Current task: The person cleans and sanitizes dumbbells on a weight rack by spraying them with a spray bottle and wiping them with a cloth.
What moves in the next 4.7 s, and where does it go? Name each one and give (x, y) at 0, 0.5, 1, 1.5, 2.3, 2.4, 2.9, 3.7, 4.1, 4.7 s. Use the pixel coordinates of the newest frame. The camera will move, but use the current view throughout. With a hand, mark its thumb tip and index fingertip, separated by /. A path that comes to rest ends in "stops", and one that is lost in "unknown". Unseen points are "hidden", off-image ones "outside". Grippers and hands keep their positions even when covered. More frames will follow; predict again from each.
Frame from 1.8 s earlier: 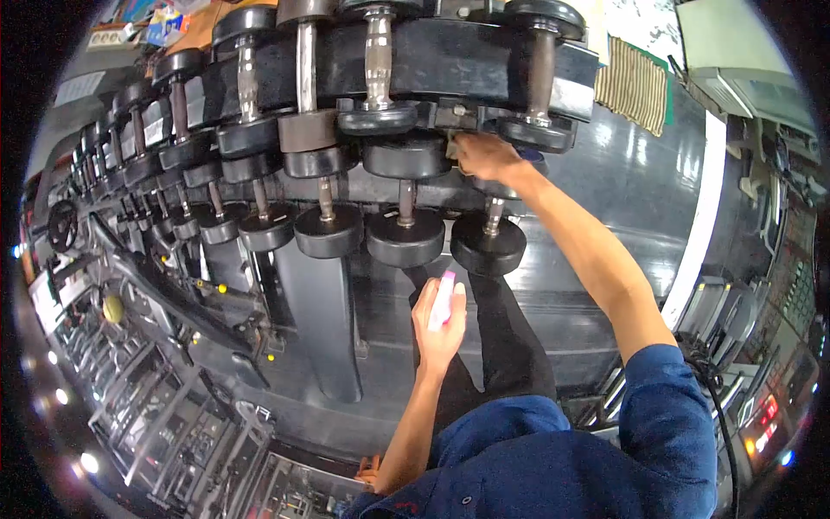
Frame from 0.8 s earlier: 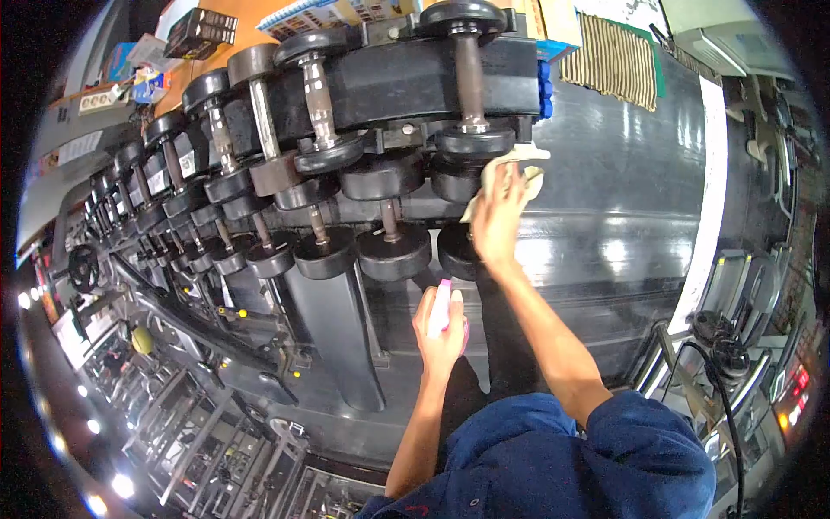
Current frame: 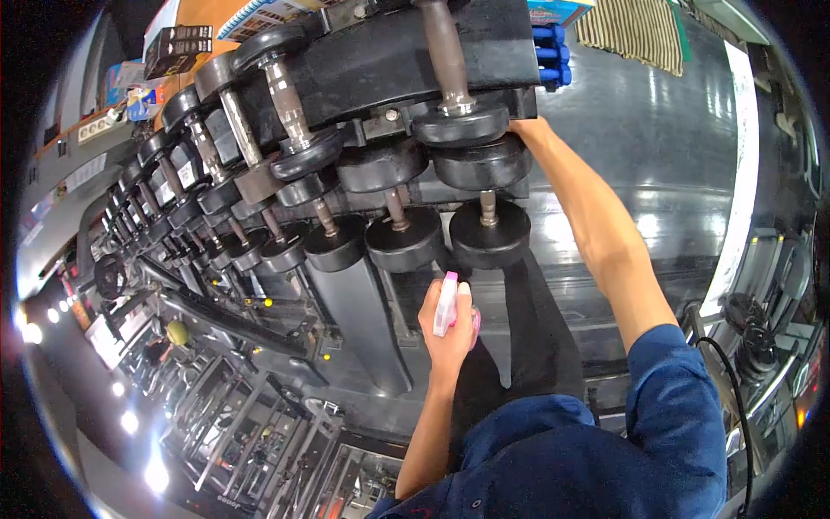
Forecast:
pink and white spray bottle: (447, 304) (433, 324) (356, 294) (346, 207) (310, 237) (311, 239) (312, 246) (297, 254) (308, 261) (313, 251)
beige cleaning cloth: (525, 150) (528, 144) (491, 261) (418, 265) (363, 177) (368, 172) hidden hidden (355, 180) (411, 163)
left hand: (463, 286)/(461, 292) (450, 306)/(449, 318) (369, 283)/(369, 286) (353, 205)/(350, 207) (315, 228)/(319, 233) (317, 232)/(319, 233) (318, 237)/(320, 237) (304, 245)/(305, 251) (315, 252)/(316, 255) (321, 243)/(322, 248)
right hand: (478, 118)/(477, 113) (528, 142)/(524, 134) (528, 254)/(504, 235) (450, 263)/(439, 243) (344, 204)/(362, 175) (352, 200)/(358, 177) (341, 181)/(335, 170) (329, 163)/(322, 152) (366, 202)/(339, 174) (403, 124)/(406, 117)

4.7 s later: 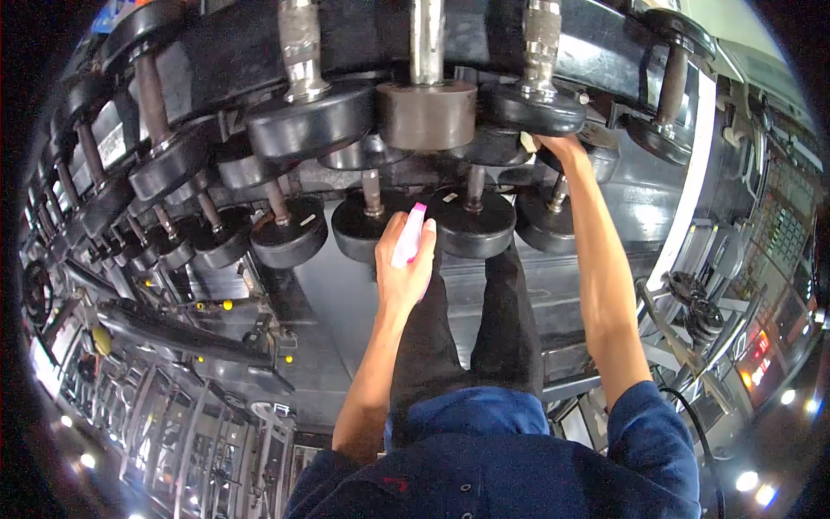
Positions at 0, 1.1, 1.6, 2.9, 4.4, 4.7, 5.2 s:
pink and white spray bottle: (410, 236) (417, 255) (441, 266) (426, 334) (414, 318) (413, 324) (414, 327)
beige cleaning cloth: (529, 143) hidden (534, 240) (474, 246) (515, 223) (483, 213) (424, 186)
left hand: (429, 225)/(422, 232) (437, 245)/(429, 251) (461, 266)/(446, 268) (442, 322)/(436, 327) (429, 309)/(423, 316) (429, 315)/(423, 322) (428, 317)/(422, 324)
right hand: (536, 101)/(532, 93) (509, 107)/(505, 103) (560, 229)/(554, 219) (459, 272)/(473, 240) (481, 190)/(482, 174) (483, 216)/(486, 207) (422, 195)/(423, 189)

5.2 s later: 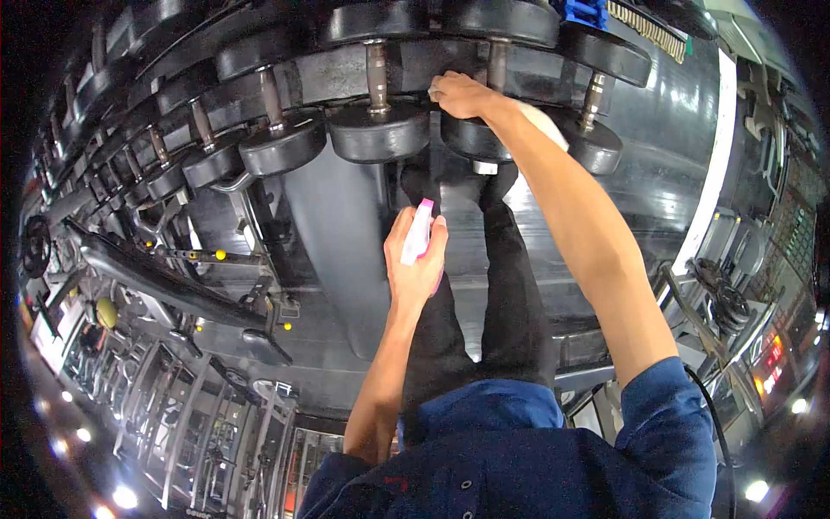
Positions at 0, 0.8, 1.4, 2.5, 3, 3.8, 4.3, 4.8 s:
pink and white spray bottle: (418, 234) (426, 246) (438, 246) (380, 259) (356, 374) (266, 485) (246, 366) (322, 46)
beige cleaning cloth: (437, 88) (535, 198) (508, 166) (492, 183) (556, 324) (471, 439) (464, 378) (480, 203)
left hand: (438, 218)/(430, 230) (446, 241)/(431, 249) (457, 241)/(443, 250) (398, 249)/(385, 261) (373, 369)/(359, 375) (256, 496)/(262, 469) (254, 371)/(273, 346) (343, 28)/(337, 58)
right hand: (435, 95)/(437, 95) (576, 208)/(561, 190) (523, 144)/(517, 127) (519, 182)/(508, 164) (582, 336)/(566, 293) (488, 459)/(482, 417) (477, 391)/(468, 336) (486, 208)/(484, 168)

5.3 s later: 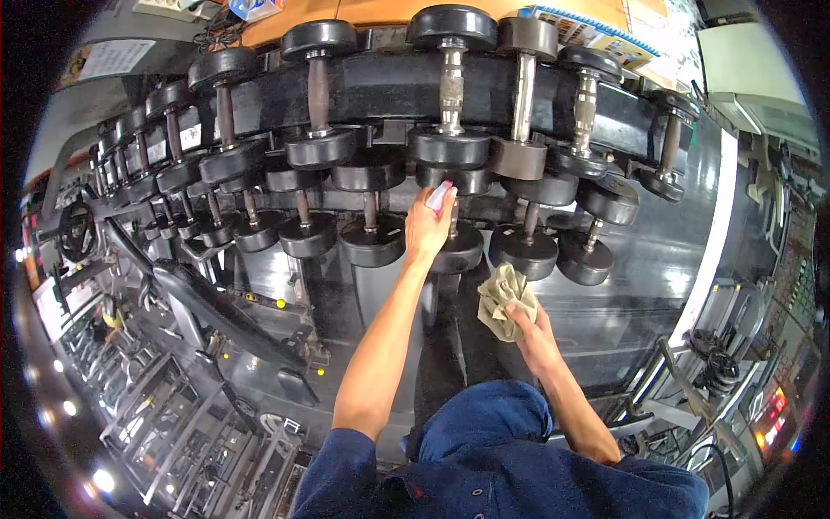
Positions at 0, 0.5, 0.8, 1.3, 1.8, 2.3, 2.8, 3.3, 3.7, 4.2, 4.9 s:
pink and white spray bottle: (438, 197) (437, 206) (412, 253) (413, 274) (403, 276) (418, 273) (421, 268) (414, 275) (410, 284) (434, 287) (400, 340)
beige cleaning cloth: (506, 302) (505, 257) (461, 193) (412, 158) (438, 182) hidden hidden hidden (455, 214) (506, 315) (462, 283)
left hand: (452, 190)/(440, 192) (450, 201)/(445, 199) (427, 245)/(426, 245) (426, 267)/(422, 277) (418, 268)/(417, 275) (432, 263)/(431, 271) (437, 258)/(434, 267) (426, 267)/(430, 273) (424, 275)/(425, 282) (445, 285)/(437, 287) (407, 335)/(409, 334)
right hand: (509, 306)/(510, 286) (509, 256)/(513, 241) (447, 206)/(455, 173) (417, 191)/(414, 180) (446, 193)/(438, 173) (476, 175)/(479, 171) (475, 146)/(478, 142) (451, 153)/(449, 142) (470, 236)/(469, 221) (515, 330)/(513, 318) (444, 307)/(467, 286)

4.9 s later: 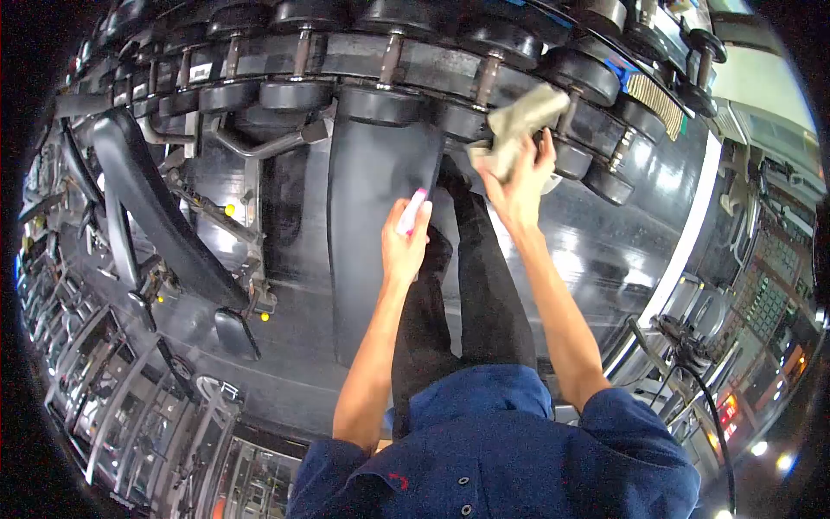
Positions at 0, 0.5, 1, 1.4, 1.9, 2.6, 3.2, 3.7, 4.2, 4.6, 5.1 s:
pink and white spray bottle: (411, 214) (389, 228) (370, 226) (390, 231) (382, 203) (404, 190) (399, 211) (406, 217) (420, 214) (422, 209) (410, 249)
beige cleaning cloth: (521, 127) (463, 109) (466, 105) (512, 129) (499, 98) (433, 88) (490, 111) (474, 133) (461, 152) (491, 160) (502, 165)
left hand: (427, 202)/(424, 210) (401, 216)/(403, 225) (382, 213)/(386, 222) (402, 219)/(406, 228) (396, 189)/(398, 199) (421, 179)/(421, 190) (416, 198)/(417, 209) (423, 204)/(422, 215) (438, 203)/(435, 212) (441, 198)/(439, 208) (430, 238)/(429, 244)
right hand: (489, 161)/(526, 133) (435, 133)/(427, 115) (467, 143)/(458, 113) (516, 133)/(524, 128) (492, 104)/(495, 105) (441, 90)/(440, 88) (505, 114)/(502, 116) (497, 129)/(481, 109) (475, 139)/(464, 123) (502, 140)/(497, 127) (528, 145)/(509, 135)

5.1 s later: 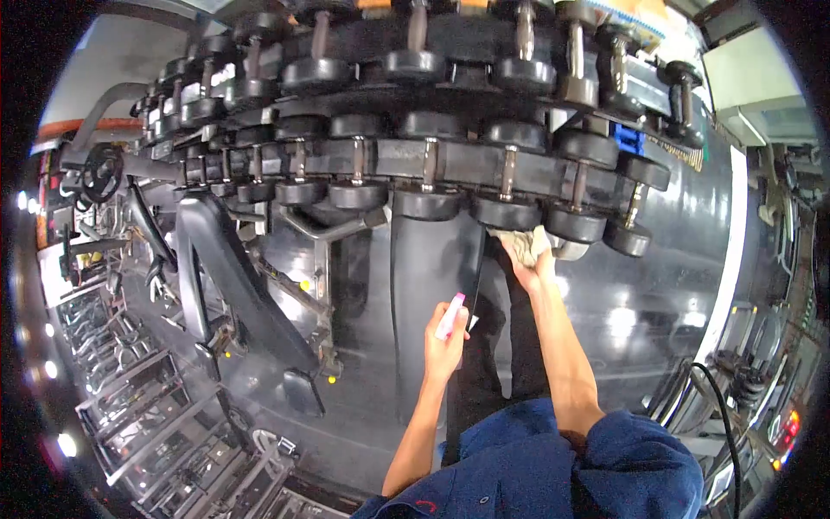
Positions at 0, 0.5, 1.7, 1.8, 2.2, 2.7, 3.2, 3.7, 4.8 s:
pink and white spray bottle: (450, 318) (405, 423) (352, 362) (352, 353) (346, 334) (333, 264) (264, 247) (336, 192) (406, 132)
beige cleaning cloth: (523, 245) (574, 224) (549, 310) (565, 299) (585, 284) (575, 347) (402, 340) (474, 297) (508, 325)
left hand: (463, 310)/(465, 314) (416, 421)/(421, 414) (360, 348)/(371, 343) (359, 336)/(371, 331) (353, 312)/(367, 309) (351, 251)/(358, 253) (275, 242)/(286, 238) (348, 185)/(353, 191) (423, 134)/(413, 135)
right hand: (542, 225)/(526, 220) (607, 194)/(562, 196) (589, 267)/(534, 276) (603, 253)/(549, 261) (629, 252)/(578, 248) (620, 345)/(590, 313) (453, 353)/(416, 309) (524, 307)/(487, 277) (555, 317)/(523, 297)

